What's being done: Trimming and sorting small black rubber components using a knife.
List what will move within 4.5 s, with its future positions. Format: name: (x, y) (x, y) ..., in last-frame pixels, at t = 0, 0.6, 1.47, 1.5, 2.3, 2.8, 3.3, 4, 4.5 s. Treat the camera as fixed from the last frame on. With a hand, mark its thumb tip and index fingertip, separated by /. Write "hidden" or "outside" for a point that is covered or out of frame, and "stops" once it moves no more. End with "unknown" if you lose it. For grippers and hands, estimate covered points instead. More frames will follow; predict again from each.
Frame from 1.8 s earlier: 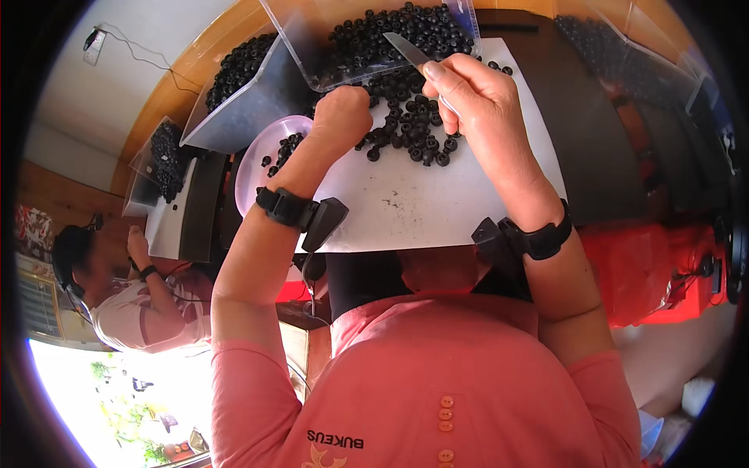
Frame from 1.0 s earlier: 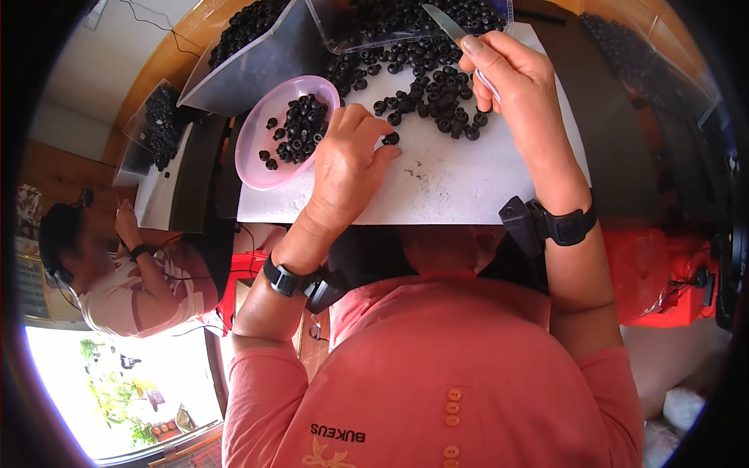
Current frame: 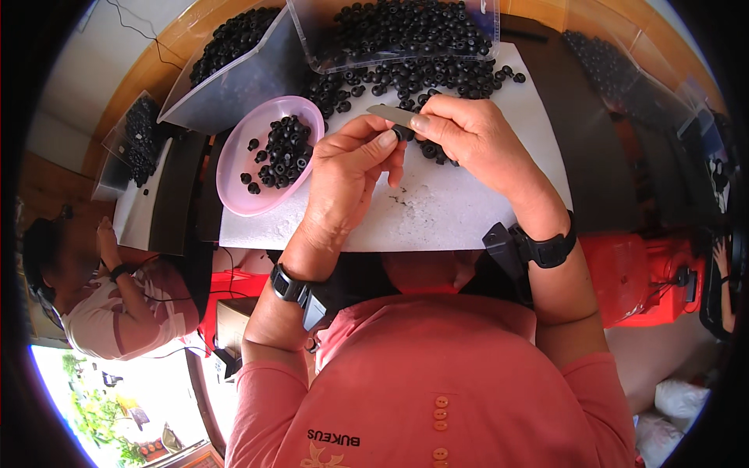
small knife with pale pink handle: (417, 122) (414, 124) (419, 104) (420, 103) (463, 98) (450, 94) (433, 87) (472, 90) (470, 88)
small black rubber component: (403, 132) (400, 135) (400, 129) (402, 130) (437, 140) (405, 128) (401, 128) (280, 141) hidden
left hand: (389, 130)/(400, 126) (387, 130)/(400, 130) (390, 131)/(403, 118) (391, 132)/(403, 118) (428, 145)/(434, 127) (397, 130)/(398, 111) (399, 128)/(406, 109) (285, 144)/(281, 131) (378, 140)/(370, 130)
right hand: (417, 120)/(434, 139) (414, 126)/(426, 139) (418, 112)/(432, 126) (418, 112)/(432, 125) (450, 116)/(445, 106) (439, 117)/(425, 92) (429, 117)/(420, 96) (450, 89)/(447, 84) (445, 91)/(446, 84)

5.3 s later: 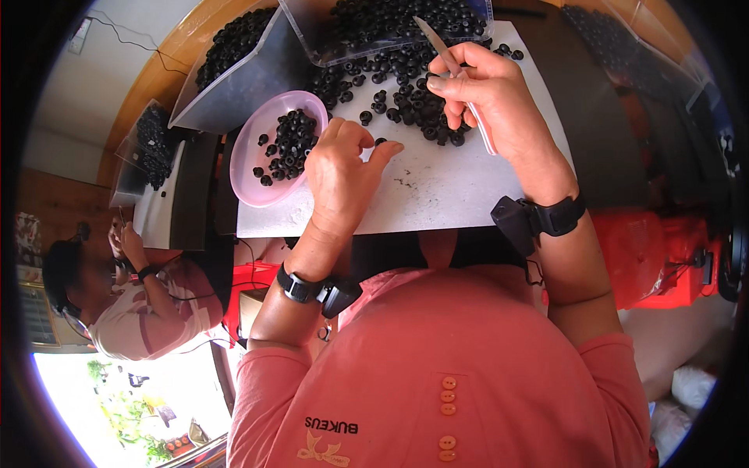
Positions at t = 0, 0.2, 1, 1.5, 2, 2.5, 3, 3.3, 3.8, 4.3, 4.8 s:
small knife with pale pink handle: (458, 74) (454, 77) (424, 84) (421, 84) (414, 104) (415, 108) (414, 109) (391, 141) (413, 98) (414, 96) (412, 106)
small black rubber component: (380, 143) (377, 143) (403, 113) (397, 114) (396, 117) (395, 119) (396, 120) (386, 113) (398, 117) stops
left hand: (388, 149)/(367, 146) (382, 146)/(368, 141) (390, 111)/(405, 104) (391, 113)/(406, 106) (388, 115)/(400, 115) (388, 115)/(398, 118) (390, 118)/(399, 118) (381, 113)/(394, 108) (391, 116)/(403, 108) (386, 115)/(401, 108) (388, 117)/(398, 115)
right hand: (431, 83)/(435, 77) (431, 85)/(431, 79) (414, 106)/(436, 103) (415, 97)/(435, 108) (412, 105)/(427, 118) (413, 107)/(429, 120) (409, 111)/(429, 120) (395, 142)/(410, 144) (403, 113)/(430, 120) (411, 104)/(428, 116) (411, 106)/(428, 118)

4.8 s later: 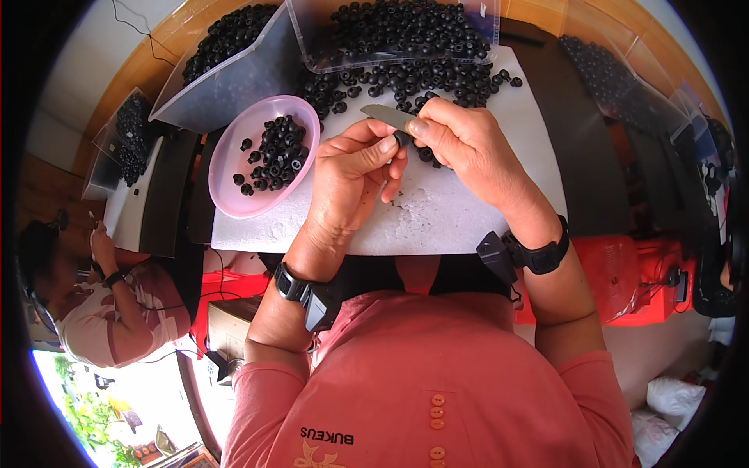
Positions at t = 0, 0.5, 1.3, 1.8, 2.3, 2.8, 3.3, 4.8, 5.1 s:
small knife with pale pink handle: (414, 124) (413, 127) (412, 132) (427, 108) (460, 77) (460, 79) (453, 80) (420, 122) (419, 126)
small black rubber component: (401, 138) (401, 140) (401, 144) (397, 133) (309, 121) hidden hidden hidden hidden
small black rubber component: hidden hidden hidden hidden (361, 132) (361, 132) hidden (405, 133) (404, 138)
left hand: (389, 134)/(398, 132) (389, 135)/(397, 135) (390, 139)/(394, 143) (386, 127)/(402, 125) (306, 129)/(312, 116) (350, 132)/(349, 129) (363, 140)/(374, 130) (394, 133)/(405, 129) (395, 134)/(403, 133)
right hand: (415, 125)/(429, 139) (413, 129)/(427, 143) (409, 134)/(427, 146) (424, 111)/(436, 136) (455, 79)/(451, 103) (457, 80)/(452, 101) (449, 83)/(449, 104) (418, 123)/(434, 141) (419, 126)/(433, 145)

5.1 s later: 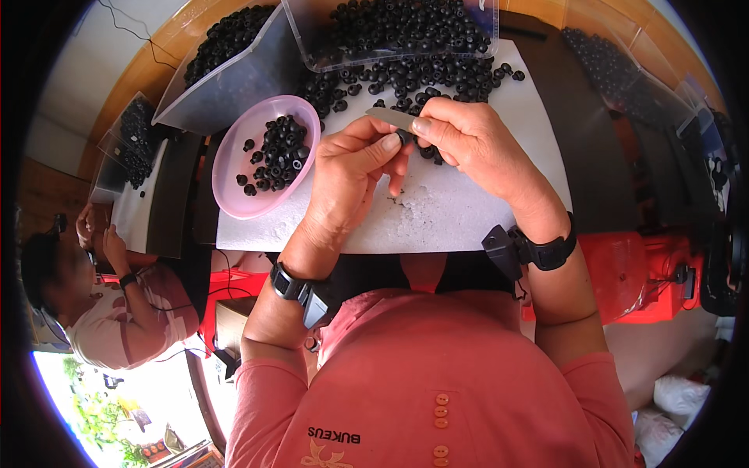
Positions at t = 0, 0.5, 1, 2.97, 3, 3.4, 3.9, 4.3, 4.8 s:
small knife with pale pink handle: (419, 124) (415, 133) (413, 132) (454, 85) (453, 84) (456, 77) (445, 84) (446, 92) (431, 98)
small black rubber component: (404, 137) (401, 143) (400, 129) (277, 130) (278, 133) hidden hidden hidden hidden
small black rubber component: hidden hidden hidden (381, 105) (381, 105) (381, 105) (393, 105) (425, 130) (418, 138)
left hand: (395, 133)/(403, 132) (391, 137)/(402, 137) (388, 124)/(401, 118) (284, 139)/(289, 125) (278, 143)/(280, 128) (365, 106)/(380, 98) (390, 121)/(386, 103) (426, 140)/(423, 122) (410, 137)/(417, 127)
right hand: (418, 124)/(434, 143) (414, 132)/(429, 148) (414, 138)/(421, 153) (453, 83)/(442, 97) (456, 80)/(445, 96) (455, 79)/(446, 90) (442, 87)/(437, 94) (426, 117)/(435, 108) (422, 134)/(425, 114)

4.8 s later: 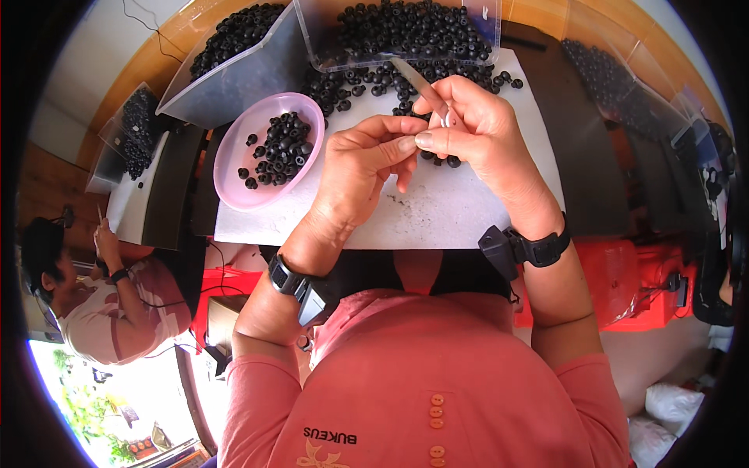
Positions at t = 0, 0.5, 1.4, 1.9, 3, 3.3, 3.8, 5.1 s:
small knife with pale pink handle: (434, 101) (418, 113) (424, 122) (419, 119) (418, 123) (415, 126) (413, 133) (424, 111)
small black rubber component: (420, 138) (416, 140) (389, 128) (401, 131) (406, 136) (403, 140) (402, 145) (402, 137)
left hand: (413, 137)/(419, 128) (402, 136)/(411, 128) (376, 125)/(391, 122) (389, 129)/(405, 125) (395, 132)/(409, 131) (394, 136)/(407, 133) (392, 140)/(406, 140) (391, 132)/(410, 126)
right hand: (424, 134)/(428, 116) (418, 150)/(422, 127) (425, 118)/(435, 132) (422, 118)/(429, 133) (419, 124)/(431, 137) (418, 128)/(430, 140) (413, 135)/(429, 142) (424, 118)/(433, 127)

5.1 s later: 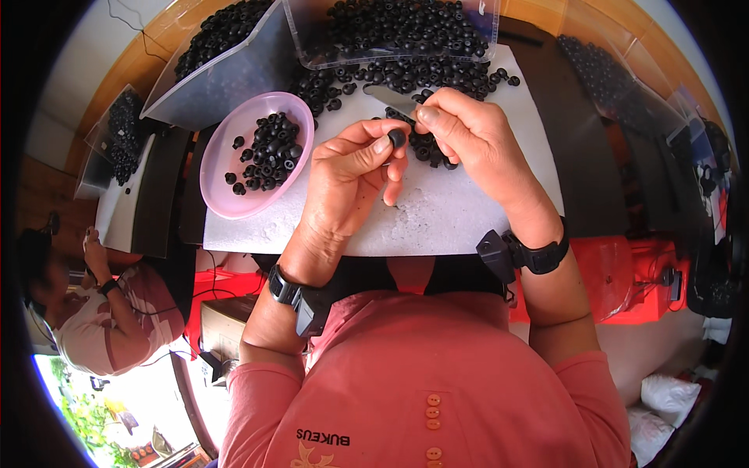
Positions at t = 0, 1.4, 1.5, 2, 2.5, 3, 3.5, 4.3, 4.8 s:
small knife with pale pink handle: (419, 111) (412, 108) (426, 102) (474, 66) (472, 63) (464, 61) (430, 95) (426, 101) (422, 104)
small black rubber component: (396, 138) (410, 144) (410, 143) hidden hidden hidden hidden hidden hidden
small black rubber component: hidden hidden hidden (392, 125) (382, 121) (371, 128) (413, 132) (420, 128) (420, 130)
left hand: (384, 133)/(404, 127) (397, 137)/(412, 130) (396, 137)/(411, 130) (284, 135)/(286, 119) (362, 127)/(370, 114) (359, 134)/(355, 120) (393, 131)/(393, 114) (376, 112)/(402, 119) (389, 120)/(411, 121)
right hand: (420, 118)/(428, 127) (411, 123)/(415, 114) (416, 116)/(423, 115) (463, 71)/(459, 85) (463, 69)/(461, 82) (454, 65)/(453, 82) (424, 132)/(431, 111) (421, 139)/(431, 113) (419, 142)/(426, 116)

